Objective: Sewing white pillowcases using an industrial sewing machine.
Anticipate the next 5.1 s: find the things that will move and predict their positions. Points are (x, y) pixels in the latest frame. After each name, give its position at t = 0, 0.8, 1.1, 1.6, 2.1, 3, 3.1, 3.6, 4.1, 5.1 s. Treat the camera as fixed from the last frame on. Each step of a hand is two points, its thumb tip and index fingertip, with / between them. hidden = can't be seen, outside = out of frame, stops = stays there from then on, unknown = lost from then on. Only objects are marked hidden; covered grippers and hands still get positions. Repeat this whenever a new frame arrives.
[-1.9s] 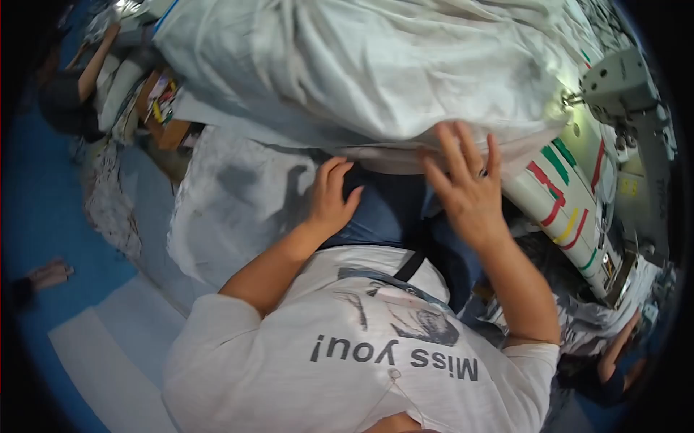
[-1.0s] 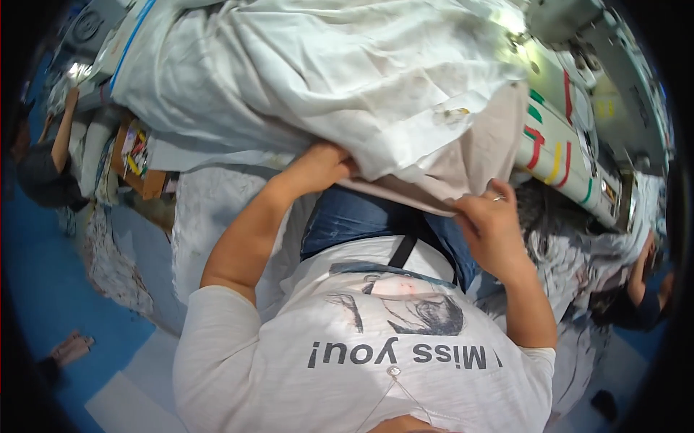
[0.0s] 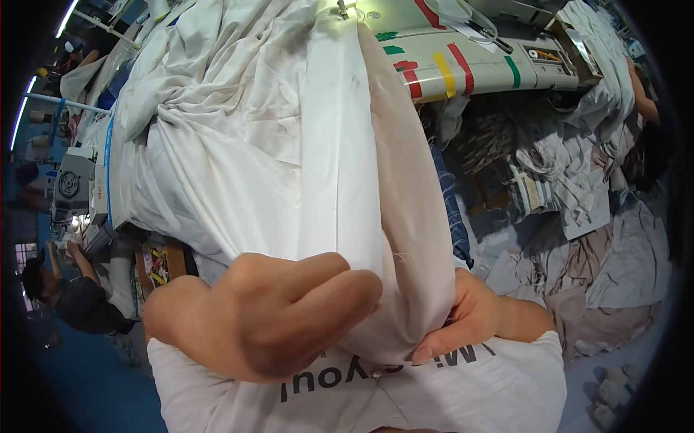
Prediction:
white and beige fabric cover: (298, 152) (275, 167) (267, 156) (261, 124) (295, 93) (299, 65) (300, 69) (278, 78) (221, 118) (219, 126)
left hand: (341, 306)/(358, 294) (388, 339)/(386, 326) (319, 221)/(333, 204) (342, 114)/(348, 98) (330, 8)/(332, 2) outside outside outside (255, 171)/(237, 160) (146, 198)/(150, 185)
right hand: (416, 360)/(394, 336) (406, 256)/(400, 249) (405, 261)/(394, 256) (403, 249)/(395, 241) (410, 225)/(401, 218) (363, 62)/(352, 58) (360, 57)/(347, 50) (375, 44)/(361, 39) (368, 183)/(357, 155) (369, 111)/(361, 92)

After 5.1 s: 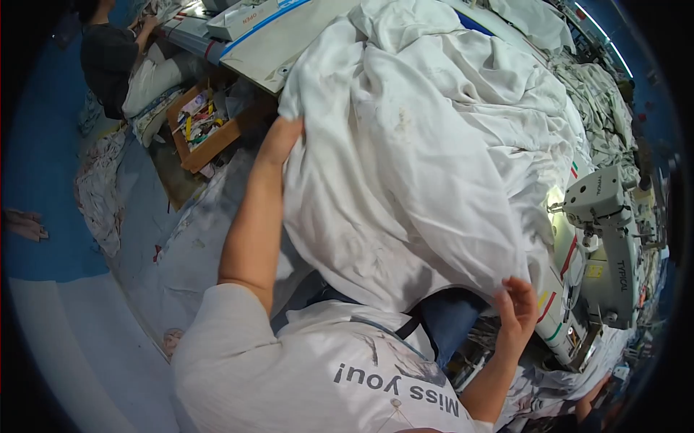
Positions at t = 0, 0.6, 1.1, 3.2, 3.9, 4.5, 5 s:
white and beige fabric cover: (423, 157) (493, 168) (538, 163) (475, 152) (500, 157) (516, 157) (503, 168)
left hand: (312, 110)/(320, 100) (459, 77)/(464, 89) outside (400, 79)/(410, 72) outside unknown
right hand: (503, 295)/(511, 279) (514, 229)/(517, 208) (521, 408)/(528, 396) (464, 259)/(476, 234) (496, 205)/(497, 174) (502, 184)/(507, 181) (455, 140)/(471, 153)

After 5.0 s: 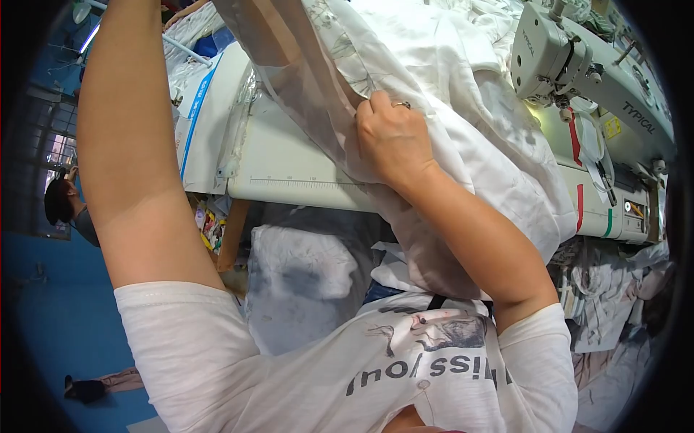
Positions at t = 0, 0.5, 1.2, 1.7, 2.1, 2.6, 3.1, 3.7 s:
white and beige fabric cover: (428, 108) (436, 135) (439, 163) (467, 174) (483, 184) (453, 170) (460, 169) (497, 175)
left hand: outside outside (200, 32)/(207, 31) (490, 202)/(493, 194) unknown
right hand: (353, 131)/(374, 129) (524, 205)/(525, 211) (502, 222)/(509, 230) (498, 211)/(506, 218) (527, 134)/(532, 142) (526, 229)/(527, 230) (544, 237)/(543, 252) (536, 232)/(538, 251)

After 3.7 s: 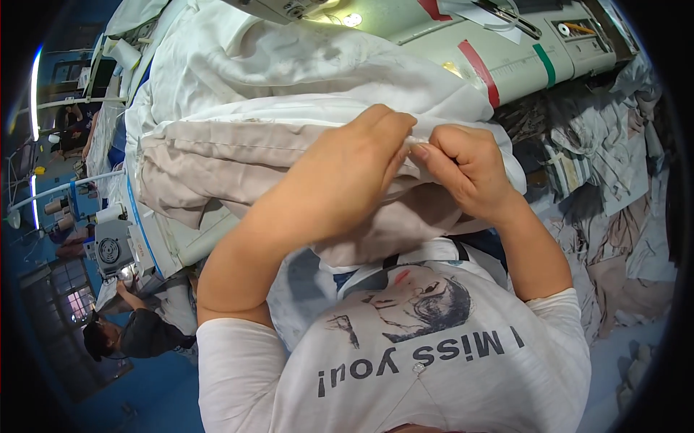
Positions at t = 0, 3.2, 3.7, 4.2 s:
white and beige fabric cover: (309, 124) (310, 104) (270, 135) (274, 118)
right hand: (420, 145)/(446, 163) (539, 105)/(540, 93) (341, 132)/(331, 103) (404, 135)/(401, 129)

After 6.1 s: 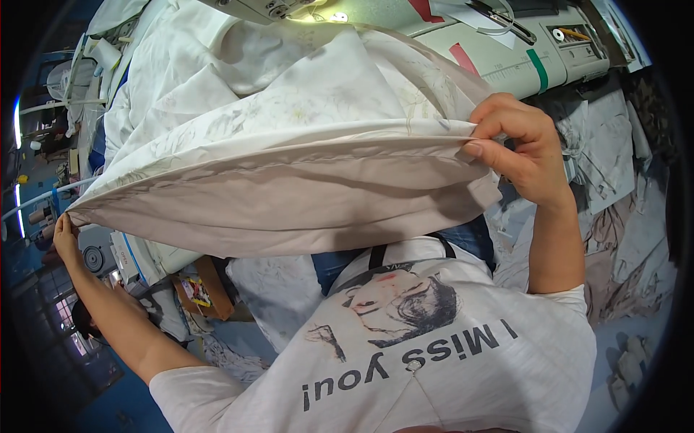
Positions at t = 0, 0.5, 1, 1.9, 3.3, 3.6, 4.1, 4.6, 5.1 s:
white and beige fabric cover: (298, 135) (298, 140) (304, 135) (338, 133) (268, 130) (221, 150) (217, 152) (191, 153) (198, 127)
left hand: (63, 211)/(67, 209) (69, 214)/(75, 213) (75, 209)/(80, 208) (405, 148)/(402, 146) (379, 151)/(375, 91) (448, 168)/(453, 153) (413, 158)/(418, 147) (278, 166)/(288, 149) (117, 152)/(118, 146)
right hand: (470, 153)/(479, 149) (477, 149)/(488, 148) (473, 141)/(490, 146) (475, 165)/(483, 148) (460, 129)/(486, 126) (468, 153)/(497, 159) (443, 148)/(448, 135) (365, 150)/(367, 130) (160, 136)/(150, 123)

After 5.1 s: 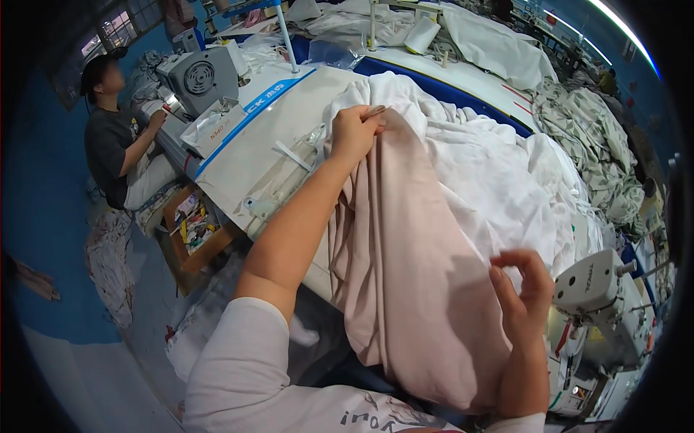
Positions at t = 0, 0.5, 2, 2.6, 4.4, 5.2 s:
white and beige fabric cover: (439, 233) (428, 208) (399, 187) (429, 216) (376, 196) (358, 343)
left hand: (379, 120)/(382, 118) (372, 139)/(378, 132) (372, 134)/(376, 130) (367, 137)/(374, 132) (54, 259)/(58, 251) unknown
right hand: (493, 271)/(501, 254) (379, 84)/(389, 70) (355, 85)/(371, 54) (368, 112)/(370, 90) (387, 408)/(387, 393) (448, 355)/(454, 356)

